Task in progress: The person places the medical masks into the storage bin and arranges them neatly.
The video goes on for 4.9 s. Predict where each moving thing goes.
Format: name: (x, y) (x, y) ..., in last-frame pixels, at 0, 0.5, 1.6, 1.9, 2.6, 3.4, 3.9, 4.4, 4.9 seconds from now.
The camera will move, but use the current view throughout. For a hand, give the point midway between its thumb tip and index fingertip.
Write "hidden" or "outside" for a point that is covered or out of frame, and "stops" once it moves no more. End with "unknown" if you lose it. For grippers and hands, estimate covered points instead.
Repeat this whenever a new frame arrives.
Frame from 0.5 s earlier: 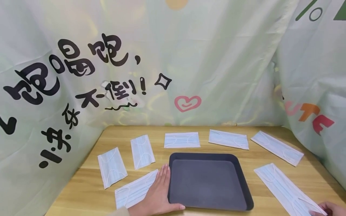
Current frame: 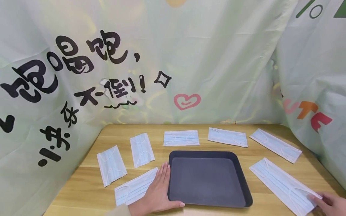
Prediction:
light blue medical mask: hidden hidden (272, 161) (257, 162) (234, 169) (209, 177) (205, 178) stops

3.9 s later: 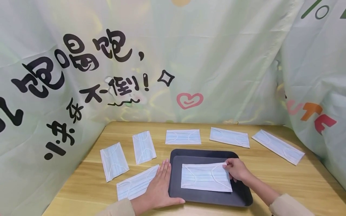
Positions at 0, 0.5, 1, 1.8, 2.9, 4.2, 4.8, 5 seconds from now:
light blue medical mask: (230, 137) (230, 137) (230, 137) (230, 137) (229, 137) (236, 142) (238, 145) (239, 146)
right hand: (227, 169) (227, 166) (233, 155) (245, 142) (242, 153) (248, 159) (252, 163) (253, 164)

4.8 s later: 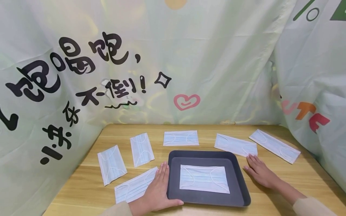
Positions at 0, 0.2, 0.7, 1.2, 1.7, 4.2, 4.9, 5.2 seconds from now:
light blue medical mask: (236, 145) (237, 146) (238, 148) (238, 148) (238, 148) (245, 138) (230, 148) (226, 154)
right hand: (249, 163) (251, 164) (254, 159) (267, 153) (266, 155) (270, 145) (256, 154) (251, 160)

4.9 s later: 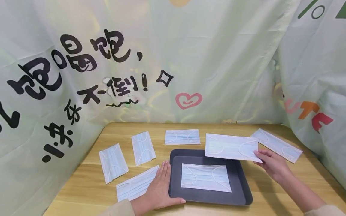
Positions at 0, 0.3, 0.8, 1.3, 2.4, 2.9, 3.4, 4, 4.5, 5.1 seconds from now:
light blue medical mask: (232, 147) (228, 153) (216, 164) (207, 169) (205, 175) stops
right hand: (258, 153) (253, 159) (241, 168) (232, 173) (233, 175) (249, 158) (272, 154) (277, 150) (277, 152) (276, 155)

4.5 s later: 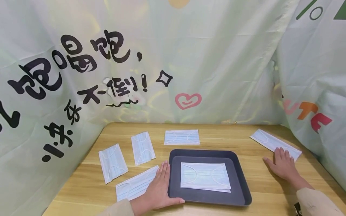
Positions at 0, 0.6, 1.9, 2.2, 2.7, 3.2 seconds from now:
light blue medical mask: (276, 145) (276, 145) (270, 152) (267, 154) stops
right hand: (276, 152) (275, 155) (274, 164) (273, 168) (287, 162) (295, 165)

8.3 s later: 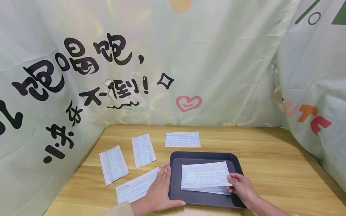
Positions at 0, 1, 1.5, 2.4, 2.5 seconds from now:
left hand: (180, 185) (180, 184) (170, 177) (124, 187) (124, 188)
right hand: (231, 178) (235, 178) (243, 188) stops

